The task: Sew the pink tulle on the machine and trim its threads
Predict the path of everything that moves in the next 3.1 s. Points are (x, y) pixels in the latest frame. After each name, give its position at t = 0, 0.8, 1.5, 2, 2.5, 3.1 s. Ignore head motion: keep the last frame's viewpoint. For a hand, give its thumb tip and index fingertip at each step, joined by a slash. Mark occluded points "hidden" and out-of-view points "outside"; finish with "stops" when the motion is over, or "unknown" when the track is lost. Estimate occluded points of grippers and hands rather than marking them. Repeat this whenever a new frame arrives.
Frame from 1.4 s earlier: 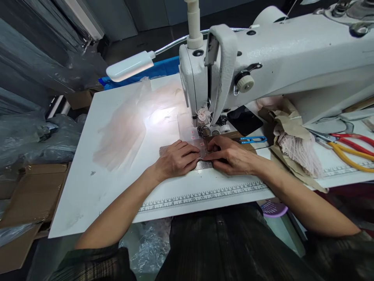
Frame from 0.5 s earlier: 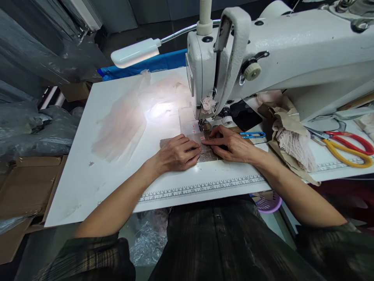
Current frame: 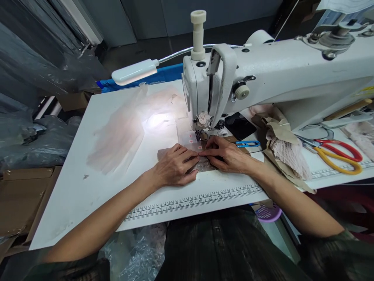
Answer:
sheer pink tulle piece: (188, 138) (186, 135) (186, 133) (186, 129) (184, 127) (177, 128)
left hand: (197, 169)/(200, 162) (196, 164)/(198, 151) (195, 158)/(197, 144) (196, 158)/(196, 141) (194, 152)/(194, 139) (193, 149)/(189, 138)
right hand: (209, 159)/(197, 156) (207, 153)/(197, 145) (207, 151)/(198, 144) (211, 136)/(212, 143) (212, 145)/(207, 141) (211, 149)/(204, 139)

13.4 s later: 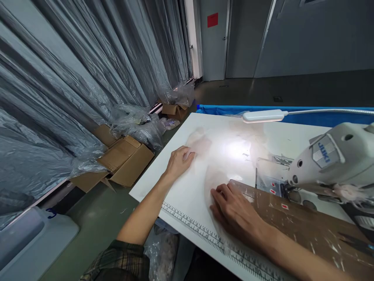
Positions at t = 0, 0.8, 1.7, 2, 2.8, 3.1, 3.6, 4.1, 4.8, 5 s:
sheer pink tulle piece: (219, 191) (242, 168) hidden hidden hidden hidden hidden hidden hidden hidden
sheer pink tulle piece: hidden (187, 154) (262, 219) (294, 228) (279, 222) (265, 222) (277, 215) (263, 215) (217, 188) (213, 177)
pile of pink tulle pieces: (198, 145) (198, 164) (198, 164) (198, 164) (198, 164) (198, 164) (198, 164) (198, 164) (192, 155) (196, 152)
left hand: (193, 155)/(191, 161) (181, 142)/(179, 143) (271, 264)/(257, 254) outside/(304, 259) (286, 250)/(278, 221) (269, 204)/(253, 199) (260, 201)/(251, 198) (218, 166)/(218, 162) (192, 153)/(192, 152) (199, 160)/(197, 148)
right hand: (215, 204)/(211, 199) (237, 183)/(232, 174) (286, 184)/(263, 185) (304, 226)/(283, 204) (297, 239)/(294, 211) (303, 229)/(300, 211) (317, 219)/(309, 218) (272, 227)/(275, 194) (212, 199)/(212, 189) (208, 175)/(205, 163)

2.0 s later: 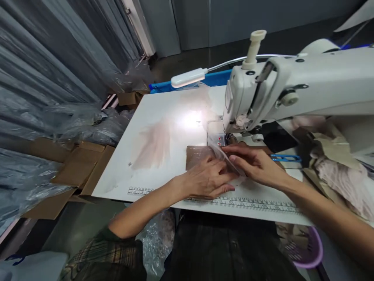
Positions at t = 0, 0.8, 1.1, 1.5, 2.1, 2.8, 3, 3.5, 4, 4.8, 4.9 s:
sheer pink tulle piece: (227, 164) (222, 165) (212, 168) (219, 160) (210, 165) (176, 158) (171, 151) (192, 131) (193, 129) hidden hidden
sheer pink tulle piece: hidden hidden hidden hidden hidden hidden hidden hidden (150, 137) (200, 163) (199, 163)
pile of pink tulle pieces: (154, 144) (154, 144) (154, 144) (154, 144) (154, 144) (144, 137) (145, 133) (157, 129) stops
left hand: (236, 196)/(236, 181) (227, 181)/(222, 165) (210, 154)/(202, 156) (206, 155)/(201, 156) (163, 138)/(165, 135) (143, 136)/(145, 135) (148, 139)/(146, 129) (175, 145)/(176, 136) (143, 131)/(146, 131) (208, 193)/(211, 184) (205, 183)/(210, 178)
right hand: (229, 159)/(220, 150) (232, 171)/(232, 153) (235, 162)/(235, 151) (241, 152)/(239, 154) (215, 170)/(216, 146) (172, 169)/(173, 161) (165, 151)/(161, 141) (192, 139)/(193, 132) (199, 128)/(195, 125) (197, 134)/(193, 134) (205, 142)/(198, 139)

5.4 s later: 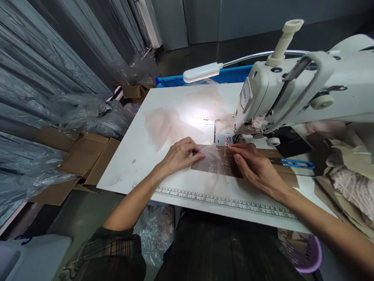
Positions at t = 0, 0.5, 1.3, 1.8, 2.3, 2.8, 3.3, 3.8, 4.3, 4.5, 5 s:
sheer pink tulle piece: (212, 165) (214, 197) (217, 155) (230, 157) (226, 158) (222, 158) (223, 154) (225, 156) (227, 153) stops
left hand: (204, 155)/(201, 154) (225, 164)/(218, 178) (202, 132)/(199, 134) (224, 173)/(233, 159) (229, 160)/(230, 151) (226, 164)/(227, 164) (227, 159)/(227, 161) (232, 173)/(229, 170) (228, 168)/(229, 167) stops
right hand: (236, 158)/(226, 151) (229, 181)/(217, 146) (248, 161)/(242, 157) (247, 156)/(246, 161) (235, 163)/(229, 160) (248, 152)/(241, 151) (236, 157)/(227, 150) (240, 156)/(228, 149) (242, 158)/(229, 153) (242, 158)/(229, 153) (244, 160)/(229, 157)

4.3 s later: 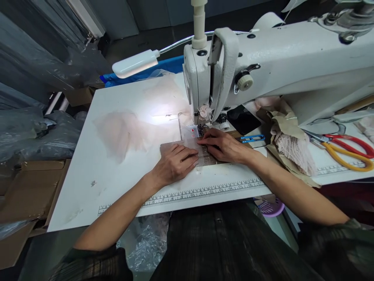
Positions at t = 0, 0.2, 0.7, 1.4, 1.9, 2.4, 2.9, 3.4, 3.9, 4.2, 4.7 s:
sheer pink tulle piece: (193, 147) (194, 146) (192, 146) (193, 146) (192, 149) (192, 153) stops
left hand: (196, 162)/(198, 160) (197, 163)/(199, 160) (196, 161)/(197, 159) (195, 161)/(197, 159) (194, 165)/(196, 162) (193, 147)/(195, 143) (194, 150)/(194, 143) (196, 151)/(197, 141) (195, 147)/(198, 136) stops
right hand: (208, 147)/(196, 145) (208, 147)/(196, 146) (209, 149)/(197, 150) (214, 144)/(202, 140) (210, 156)/(199, 156) (210, 157)/(198, 156) (209, 157)/(199, 157) (209, 156)/(199, 155) (209, 152)/(200, 149) stops

